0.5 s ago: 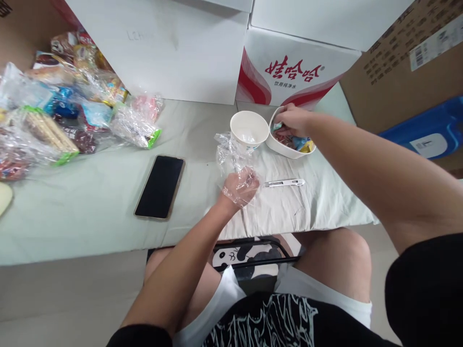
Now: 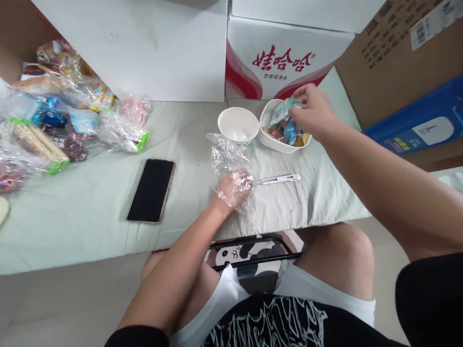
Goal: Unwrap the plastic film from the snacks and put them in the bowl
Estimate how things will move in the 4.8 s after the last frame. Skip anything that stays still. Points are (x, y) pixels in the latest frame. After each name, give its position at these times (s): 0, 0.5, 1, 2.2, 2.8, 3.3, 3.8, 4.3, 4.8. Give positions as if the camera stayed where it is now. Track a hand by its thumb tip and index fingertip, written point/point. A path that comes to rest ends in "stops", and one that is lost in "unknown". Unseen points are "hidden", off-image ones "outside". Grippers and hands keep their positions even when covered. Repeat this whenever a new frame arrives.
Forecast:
clear plastic film sheet: (231, 171) (229, 170) (231, 172) (233, 175) (245, 182) (261, 187) (268, 183) (266, 172) (269, 177)
teal snack packet: (270, 118) (266, 115) (267, 107) (271, 106) stops
blue snack packet: (291, 131) (291, 131) (291, 131) (299, 124) stops
left hand: (246, 183)/(249, 186) (245, 183)/(247, 185) (243, 183)/(247, 188) (246, 184)/(248, 181) (248, 189)/(247, 191) (231, 162)/(224, 161) (278, 237)/(277, 220) (236, 187)/(238, 190) (240, 191)/(241, 190)

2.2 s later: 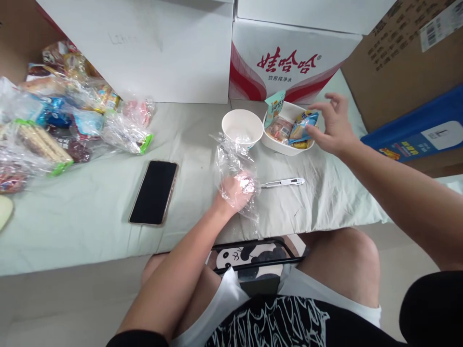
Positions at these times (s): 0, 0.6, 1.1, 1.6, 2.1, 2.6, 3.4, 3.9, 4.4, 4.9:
clear plastic film sheet: (236, 177) (248, 185) (264, 190) (271, 186) (270, 176) (272, 180) (284, 205) (284, 185) (275, 184) (272, 183)
left hand: (249, 187)/(251, 184) (251, 192)/(250, 194) (234, 165)/(227, 164) (282, 242)/(281, 224) (239, 191)/(241, 194) (243, 195)/(244, 194) (250, 218)/(241, 217) (255, 213)/(244, 197) (242, 192)/(230, 194) (236, 188)/(223, 192)
right hand: (308, 127)/(307, 110) (265, 170)/(245, 172) (296, 202)/(297, 208) (299, 191)/(303, 193) (292, 199)/(296, 179) (294, 207)/(302, 211) (297, 229)/(303, 233) (312, 189)/(318, 190) (306, 197)/(305, 181) (311, 195)/(313, 173)

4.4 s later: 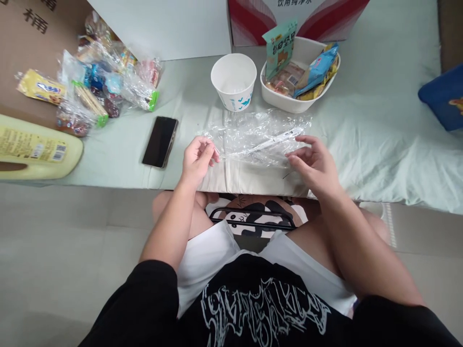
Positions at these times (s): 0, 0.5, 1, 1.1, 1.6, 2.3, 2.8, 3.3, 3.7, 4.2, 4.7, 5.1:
clear plastic film sheet: (255, 140) (251, 138) (254, 155) (252, 156) (254, 157) (259, 164) (255, 168) (250, 165) (263, 159) (268, 129) (267, 139) (255, 153)
left hand: (216, 144)/(211, 147) (212, 139)/(206, 145) (213, 148)/(210, 145) (213, 149)/(206, 141) (213, 151)/(207, 140) (214, 159)/(217, 136) (219, 151)/(215, 129) (223, 134)/(220, 110) (261, 92)/(268, 88) (249, 136)/(248, 135) (252, 143)/(249, 134) (241, 140)/(244, 138)
right hand: (288, 156)/(294, 140) (292, 153)/(304, 130) (300, 153)/(298, 141) (299, 157)/(294, 145) (303, 169)/(293, 162) (297, 174)/(300, 151) (292, 185)/(279, 160) (266, 163)/(265, 130) (258, 160)/(264, 158) (278, 136)/(285, 142) (274, 139)/(282, 145) (268, 136)/(265, 137)

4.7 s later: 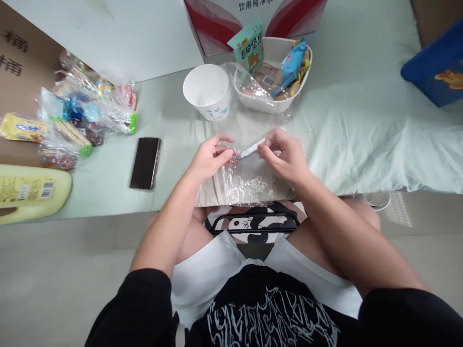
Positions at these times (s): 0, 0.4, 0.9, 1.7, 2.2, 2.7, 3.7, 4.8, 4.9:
clear plastic film sheet: (250, 147) (240, 163) (244, 169) (236, 160) (235, 150) (240, 148) (236, 157) (211, 152) (216, 157)
left hand: (236, 153)/(232, 144) (224, 152)/(227, 148) (213, 137)/(220, 153) (220, 153)/(210, 127) (225, 151)/(220, 147) (227, 147)/(223, 144) (222, 159)/(220, 149) (217, 147)/(216, 144) (222, 153)/(223, 152)
right hand: (256, 147)/(265, 151) (249, 144)/(247, 145) (250, 150)/(255, 160) (250, 154)/(257, 128) (256, 144)/(260, 128) (253, 141)/(255, 144) (253, 148)/(257, 154) (246, 167)/(232, 159) (244, 162)/(241, 145)

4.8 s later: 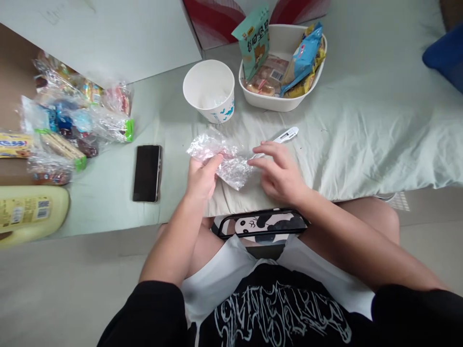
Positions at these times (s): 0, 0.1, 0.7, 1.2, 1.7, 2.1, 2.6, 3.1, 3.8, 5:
clear plastic film sheet: (221, 159) (227, 164) (251, 179) (250, 173) (255, 164) (250, 160) (255, 163) (277, 145) hidden hidden
left hand: (228, 153)/(224, 150) (233, 159)/(233, 158) (243, 169)/(241, 164) (247, 171)/(238, 153) (255, 169)/(249, 159) (247, 163)/(242, 159) (249, 164)/(244, 162) (209, 148)/(225, 139) (199, 144)/(218, 144) (200, 140)/(218, 149)
right hand: (259, 173)/(245, 166) (259, 169)/(254, 149) (255, 172)/(253, 169) (257, 171)/(260, 170) (258, 165)/(261, 169) (258, 162)/(259, 163) (256, 171)/(259, 169) (271, 158)/(275, 163) (223, 110)/(216, 108) (174, 91)/(181, 96)

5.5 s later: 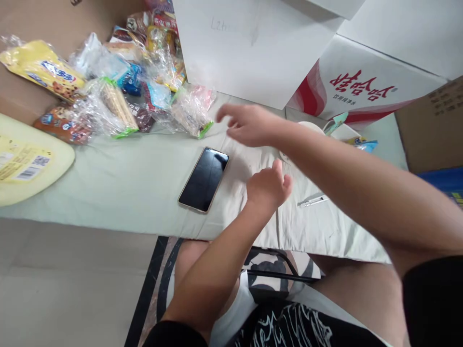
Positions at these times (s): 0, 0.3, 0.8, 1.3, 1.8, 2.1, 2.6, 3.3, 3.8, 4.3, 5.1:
film-wrapped snack with green ends: (192, 113) (190, 113) (261, 115) (314, 190) (317, 207) (317, 200) (315, 190) (309, 182) (291, 168) (301, 173) (301, 173)
white utility knife: (315, 200) (315, 200) (315, 200) (315, 200) (315, 200) (315, 200) (315, 200) (313, 194) (324, 190) (296, 186) (289, 186)
left hand: (286, 178)/(282, 177) (283, 195)/(284, 194) (289, 184)/(286, 185) (323, 200)/(308, 181) (327, 215)/(310, 198) (320, 202)/(304, 180) (327, 198)/(304, 169) (314, 194)/(307, 191) (303, 178)/(289, 176) (304, 186)/(301, 188) (309, 182)/(297, 184)
right hand: (238, 132)/(225, 126) (200, 136)/(189, 129) (274, 143)/(268, 153) (314, 224)/(301, 206) (329, 205)/(323, 185) (327, 207)/(323, 194) (318, 201)/(330, 204) (334, 196)/(330, 191) (336, 205)/(342, 203) (330, 201)/(311, 205) (315, 201)/(306, 208)

